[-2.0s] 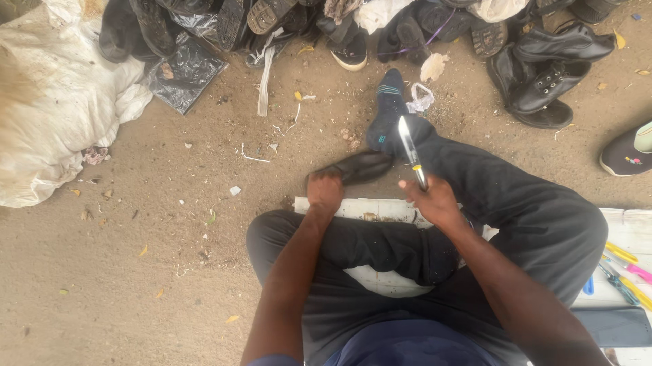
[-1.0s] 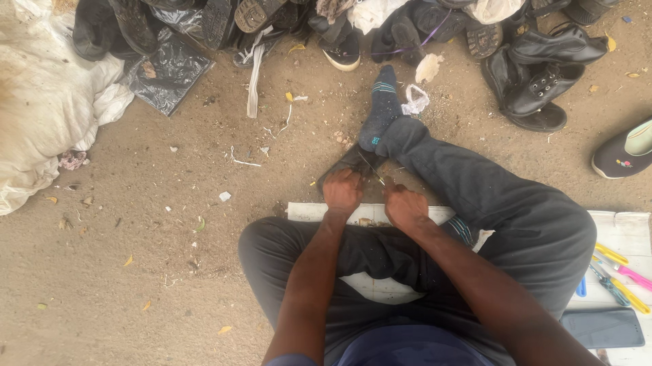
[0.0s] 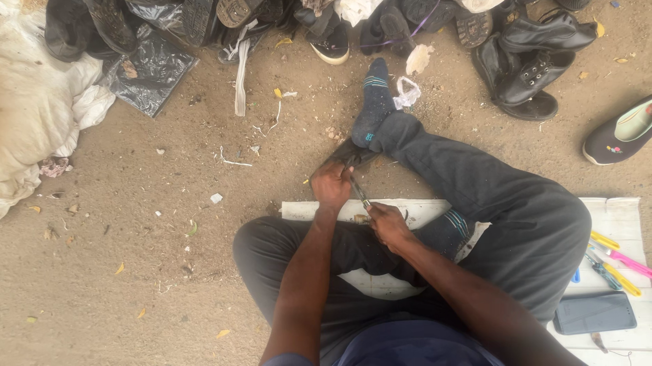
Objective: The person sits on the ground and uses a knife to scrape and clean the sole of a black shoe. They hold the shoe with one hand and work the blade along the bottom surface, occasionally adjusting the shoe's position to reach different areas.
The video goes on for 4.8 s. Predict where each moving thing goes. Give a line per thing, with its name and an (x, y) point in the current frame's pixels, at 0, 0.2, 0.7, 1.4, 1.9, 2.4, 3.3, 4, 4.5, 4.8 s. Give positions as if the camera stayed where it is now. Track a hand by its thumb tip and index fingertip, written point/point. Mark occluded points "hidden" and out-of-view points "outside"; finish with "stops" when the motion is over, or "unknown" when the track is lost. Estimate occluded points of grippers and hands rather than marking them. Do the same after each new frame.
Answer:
knife with yellow and black handle: (362, 194) (365, 192) (351, 201) (348, 206) (361, 212) (390, 217) (385, 233) (378, 163) (381, 205) (411, 196)
black shoe with stitched sole: (344, 161) (348, 157) (347, 156) (350, 157) (357, 167) (388, 174) (387, 175) (359, 189) (369, 187) (378, 184)
left hand: (350, 168)/(344, 171) (347, 164)/(341, 167) (347, 163)/(340, 164) (345, 162)/(342, 162) (355, 164)/(354, 173) (384, 166)/(382, 174) (373, 165)/(378, 165) (331, 174)/(338, 172) (353, 185)/(350, 187) (357, 213)/(367, 202)
right hand: (369, 208)/(366, 217) (370, 207)/(364, 213) (355, 215)/(354, 221) (350, 210)/(348, 214) (366, 222)/(364, 226) (389, 224)/(388, 223) (381, 230)/(379, 228) (376, 193)/(378, 192) (386, 227)/(389, 228) (514, 131)/(520, 125)

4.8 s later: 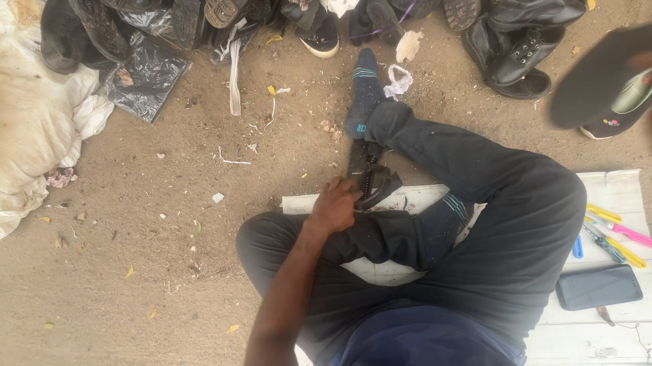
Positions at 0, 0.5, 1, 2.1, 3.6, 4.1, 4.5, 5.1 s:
knife with yellow and black handle: (401, 185) (453, 165) (438, 172) (381, 184) (352, 187) (363, 181) (371, 173) (365, 185)
black shoe with stitched sole: (370, 177) (372, 175) (366, 172) (332, 142) (337, 144) (334, 147) (340, 156) (342, 158)
left hand: (350, 206)/(360, 195) (367, 215)/(366, 212) (378, 218)/(376, 216) (366, 164)/(365, 162) (346, 143)/(344, 139) (340, 161)/(336, 157) (354, 154)/(350, 162) (344, 153)/(341, 162)
right hand: (499, 118)/(505, 111) (445, 193)/(443, 175) (431, 205)/(429, 193) (389, 192)/(391, 198) (353, 194)/(354, 192) (369, 194)/(366, 198) (372, 180)/(373, 183) (367, 195)/(370, 193)

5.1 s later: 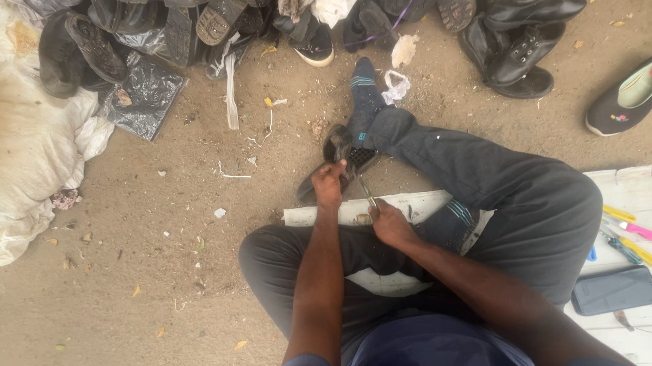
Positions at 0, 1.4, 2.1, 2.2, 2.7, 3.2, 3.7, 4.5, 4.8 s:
knife with yellow and black handle: (367, 192) (364, 200) (374, 218) (374, 219) (361, 217) (368, 173) (359, 186) (368, 217) (371, 203)
black shoe with stitched sole: (341, 166) (353, 153) (360, 164) (361, 167) (363, 169) (357, 173) stops
left hand: (343, 160)/(341, 169) (358, 181)/(348, 171) (361, 170)/(363, 171) (356, 170)/(360, 171) (338, 161)/(352, 156) (346, 168)/(332, 162) (340, 167)/(334, 169) (304, 189)/(300, 185) (296, 193)/(299, 195)
right hand: (369, 203)/(372, 200) (366, 207)/(370, 212) (380, 228)/(382, 235) (378, 227)/(377, 233) (356, 220)/(357, 230) (371, 184)/(372, 167) (362, 193)/(357, 182) (382, 225)/(373, 212) (384, 217)/(375, 201)

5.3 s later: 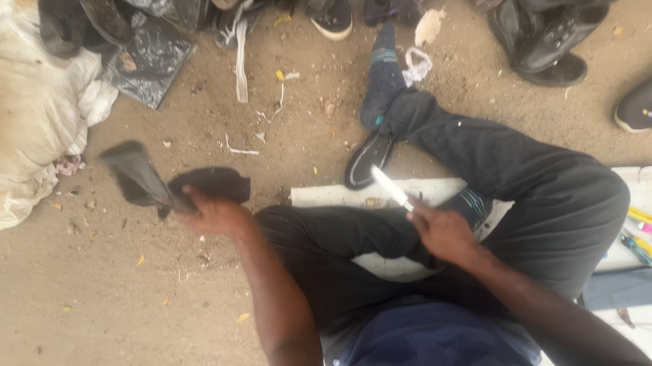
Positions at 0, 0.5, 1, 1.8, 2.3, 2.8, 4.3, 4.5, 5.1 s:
knife with yellow and black handle: (394, 190) (356, 168) (391, 147) (449, 114) (393, 151) (385, 152) (396, 154) (398, 148) (376, 157)
black shoe with stitched sole: (369, 160) (369, 160) (370, 154) (90, 54) hidden hidden hidden hidden hidden
worn brown shoe: hidden hidden hidden hidden hidden (317, 81) (334, 141) (341, 137) (340, 134)
left hand: (189, 189)/(187, 187) (388, 218)/(376, 214) (362, 168)/(342, 165) (91, 134)/(102, 125) outside (322, 93)/(311, 90) (334, 164)/(327, 160) (342, 162)/(344, 153) (349, 150)/(346, 152)
right hand: (407, 224)/(402, 198) (356, 196)/(368, 178) (440, 95)/(450, 89) (434, 141)/(440, 151) (401, 168)/(414, 168) (395, 167)/(406, 168) (401, 175)/(414, 173) (402, 170)/(414, 175) (381, 168)/(383, 157)

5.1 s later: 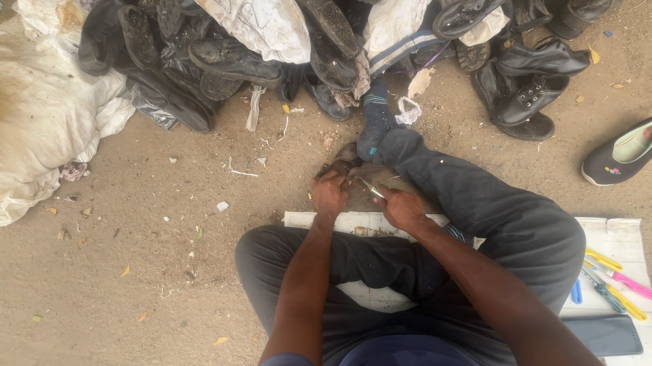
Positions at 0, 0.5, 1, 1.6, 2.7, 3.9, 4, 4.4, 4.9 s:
knife with yellow and black handle: (373, 189) (372, 191) (359, 180) (355, 203) (383, 214) (391, 214) (390, 206) (388, 209) (383, 201)
worn brown shoe: (341, 166) (343, 165) (347, 163) (348, 165) (366, 182) (362, 201) (363, 199) (358, 193) (355, 193)
left hand: (348, 181)/(345, 183) (351, 181)/(346, 180) (348, 178)/(347, 174) (347, 176)/(346, 173) (366, 176)/(370, 173) (378, 199)/(378, 193) (379, 194)/(378, 186) (373, 184)/(368, 179) (368, 182)/(366, 177)
right hand: (377, 199)/(379, 190) (380, 203)/(381, 191) (366, 189)/(365, 192) (357, 212)/(361, 216) (386, 228)/(389, 230) (392, 224)/(393, 231) (391, 214)/(395, 220) (388, 219)/(391, 216) (383, 211)/(385, 220)

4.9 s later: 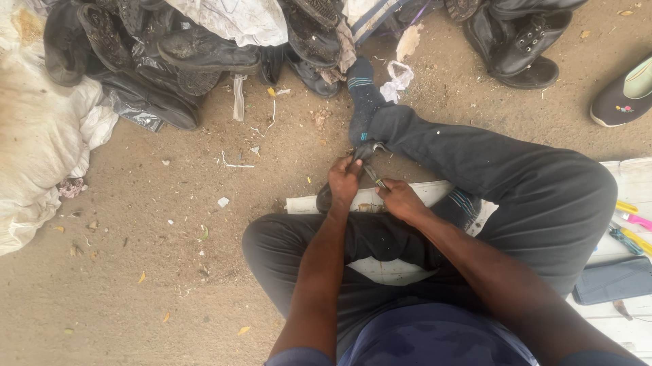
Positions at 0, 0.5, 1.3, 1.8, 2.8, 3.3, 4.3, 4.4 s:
knife with yellow and black handle: (376, 179) (370, 187) (372, 180) (376, 190) (386, 188) (386, 211) (380, 181) (379, 183)
worn brown shoe: (347, 175) (347, 176) (353, 164) (351, 157) (358, 166) (372, 167) (362, 168) (362, 169)
left hand: (359, 161)/(356, 156) (357, 163)/(354, 158) (351, 151)/(348, 146) (361, 175)/(352, 169) (375, 172)/(371, 172) (365, 163)/(368, 163) (360, 171)/(348, 177) (359, 171)/(350, 177)
right hand: (377, 190)/(381, 199) (373, 204)/(379, 197) (372, 191)/(376, 185) (379, 200)/(383, 192) (387, 197)/(390, 199) (387, 223)/(394, 221) (385, 190)/(380, 168) (384, 195)/(379, 174)

